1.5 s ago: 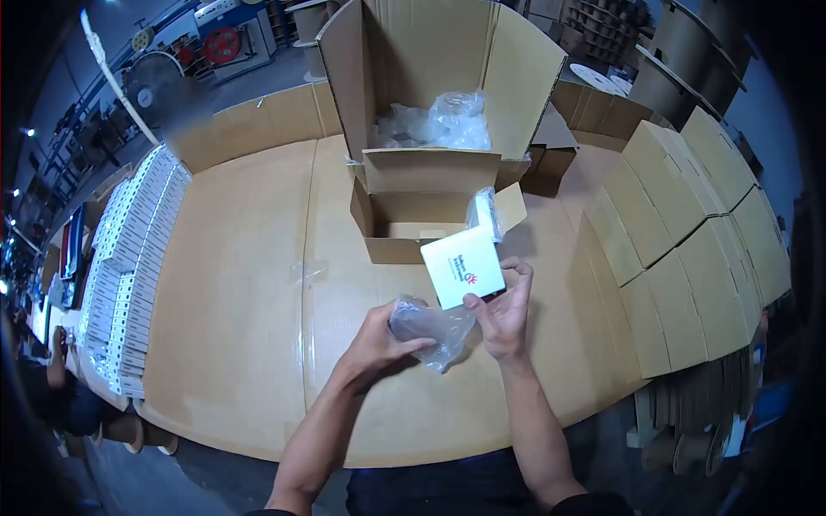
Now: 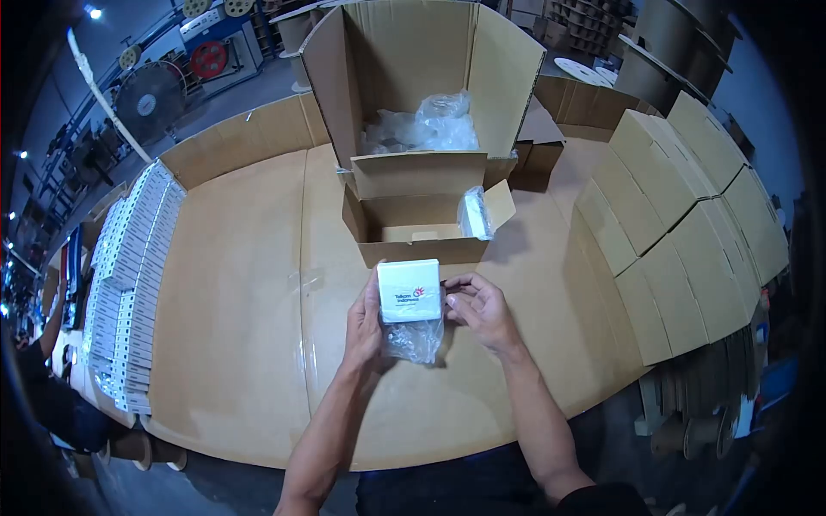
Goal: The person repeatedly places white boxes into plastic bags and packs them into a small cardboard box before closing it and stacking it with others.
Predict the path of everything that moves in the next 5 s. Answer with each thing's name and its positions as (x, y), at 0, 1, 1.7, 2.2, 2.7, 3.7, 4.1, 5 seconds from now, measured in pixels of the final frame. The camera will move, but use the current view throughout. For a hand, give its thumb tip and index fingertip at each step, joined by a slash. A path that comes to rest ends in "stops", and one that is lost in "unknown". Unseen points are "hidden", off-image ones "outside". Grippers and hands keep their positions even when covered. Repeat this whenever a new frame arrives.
white box with logo: (409, 292) (414, 313) (415, 318) (409, 321) (470, 199) (465, 213) stops
clear plastic bag: (412, 334) (414, 309) (415, 312) (409, 320) (469, 197) (465, 213) stops
white box with logo: hidden hidden hidden hidden hidden (113, 284) (112, 294) (399, 297)
left hand: (372, 284)/(387, 265) (409, 315)/(406, 298) (392, 300)/(381, 310) (407, 332)/(396, 298) (268, 290)/(251, 264) (110, 291)/(101, 278) (110, 300)/(102, 297) (400, 109)/(404, 102)
right hand: (447, 299)/(446, 283) (426, 317)/(420, 302) (424, 329)/(412, 309) (439, 325)/(425, 307) (478, 230)/(487, 212) (468, 223)/(477, 222) (417, 246)/(445, 206) (412, 310)/(413, 279)

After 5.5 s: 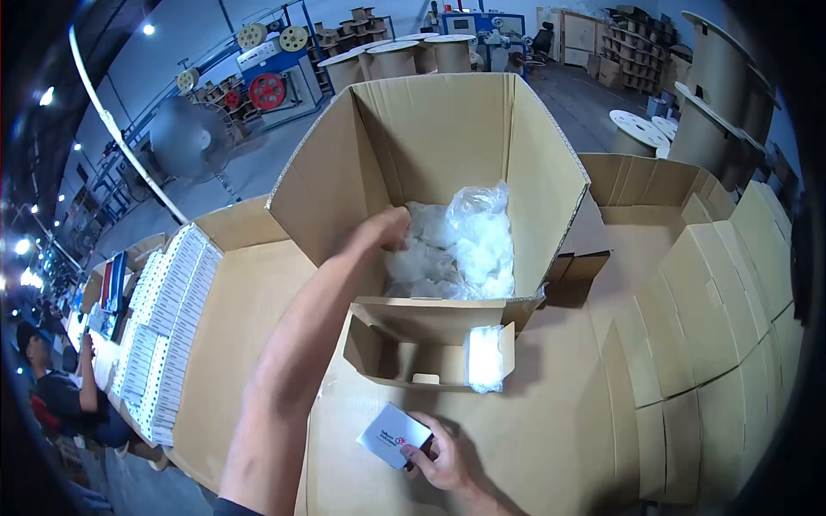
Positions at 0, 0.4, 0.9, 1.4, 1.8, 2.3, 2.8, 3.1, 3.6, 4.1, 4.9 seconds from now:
white box with logo: (395, 436) (405, 430) (415, 410) (414, 424) (423, 420) (423, 422) (411, 434) (416, 428) (453, 420) (418, 439) (423, 449)
clear plastic bag: (418, 230) (427, 222) (389, 437) (384, 443) (394, 447) (397, 459) (380, 462) (381, 443) (394, 459) (402, 467) (405, 470)
left hand: (396, 249)/(398, 241) (424, 219)/(414, 212) (375, 432)/(368, 426) (351, 431)/(360, 441) (344, 440)/(333, 438) (388, 445)/(386, 438) (363, 419)/(363, 422) (368, 439)/(353, 408) (400, 475)/(388, 440) (406, 479)/(396, 447) (407, 477)/(399, 443)
right hand: (403, 448)/(410, 415) (417, 443)/(403, 438) (400, 439)/(414, 421) (412, 447)/(407, 441) (423, 439)/(422, 437) (416, 440)/(421, 442) (409, 452)/(414, 450) (412, 448)/(420, 445) (450, 444)/(475, 417) (426, 462)/(462, 441) (440, 454)/(462, 434)

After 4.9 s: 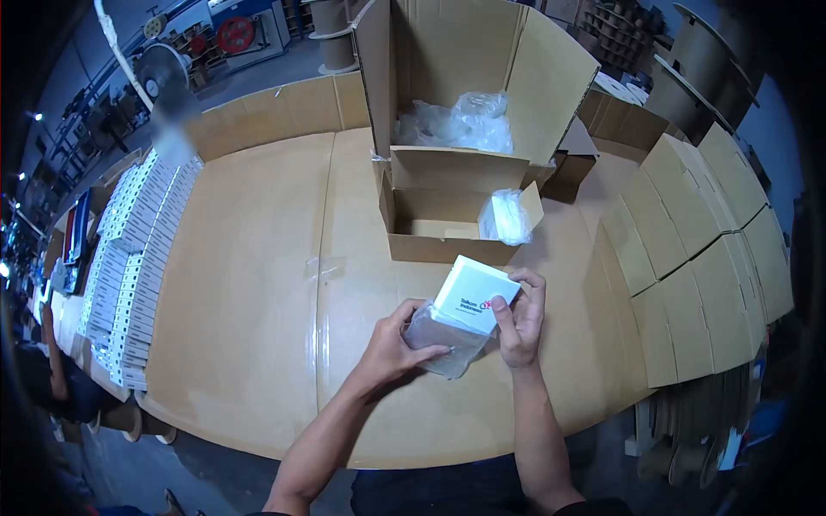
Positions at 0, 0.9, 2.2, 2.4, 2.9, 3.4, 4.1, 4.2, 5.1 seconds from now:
white box with logo: (474, 298) (425, 289) (427, 318) (431, 320) (431, 326) (430, 330) (501, 218) (503, 207) (483, 213)
clear plastic bag: (445, 341) (426, 333) (427, 316) (427, 318) (430, 319) (429, 328) (499, 210) (503, 201) (483, 212)
left hand: (448, 349)/(436, 309) (402, 297)/(411, 290) (427, 320)/(421, 297) (423, 316)/(412, 320) (409, 305)/(397, 317) (427, 337)/(418, 316) (360, 296)/(347, 267) (359, 295)/(346, 267) (193, 253)/(181, 239)
right hand: (495, 297)/(512, 274) (457, 309)/(458, 299) (437, 322)/(433, 307) (467, 306)/(460, 304) (444, 340)/(434, 316) (448, 340)/(441, 318) (511, 254)/(523, 238) (506, 238)/(521, 225) (497, 229)/(502, 217)

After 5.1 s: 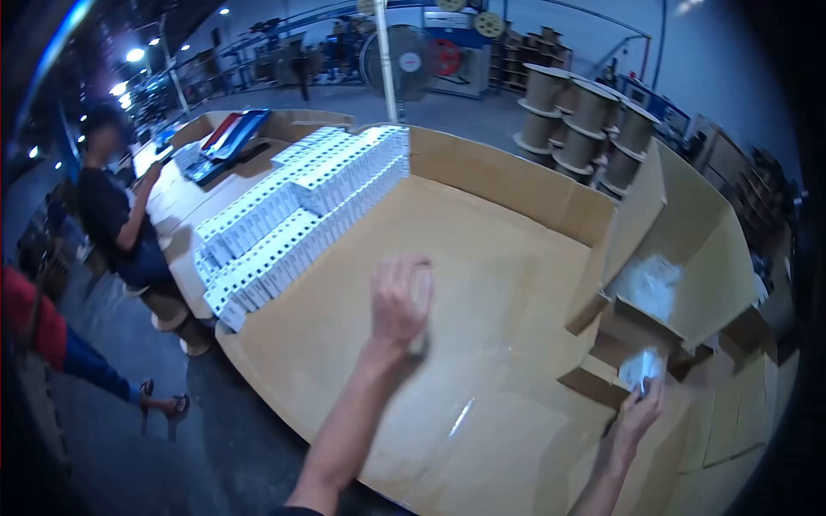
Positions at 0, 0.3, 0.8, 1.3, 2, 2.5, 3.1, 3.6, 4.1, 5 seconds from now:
white box with logo: hidden (317, 195) (302, 209) (327, 271) (586, 419) (592, 421) (623, 423) (596, 427) (602, 414) (606, 426)
clear plastic bag: hidden hidden hidden hidden hidden (632, 272) (649, 358) (572, 431) (576, 429) (577, 445)
left hand: (425, 280)/(422, 260) (312, 203)/(309, 179) (293, 219)/(292, 204) (322, 294)/(316, 290) (658, 314)/(661, 306) (624, 266)/(627, 257) (653, 360)/(647, 346) (569, 399)/(561, 411) (575, 421)/(573, 412) (603, 429)/(616, 414)
right hand: (640, 387)/(647, 380) (640, 391)/(648, 382) (623, 393)/(647, 372) (569, 418)/(591, 394) (590, 427)/(602, 408) (596, 429)/(605, 412) (612, 449)/(619, 427) (585, 442)/(585, 454) (599, 425)/(585, 435) (600, 435)/(595, 440)

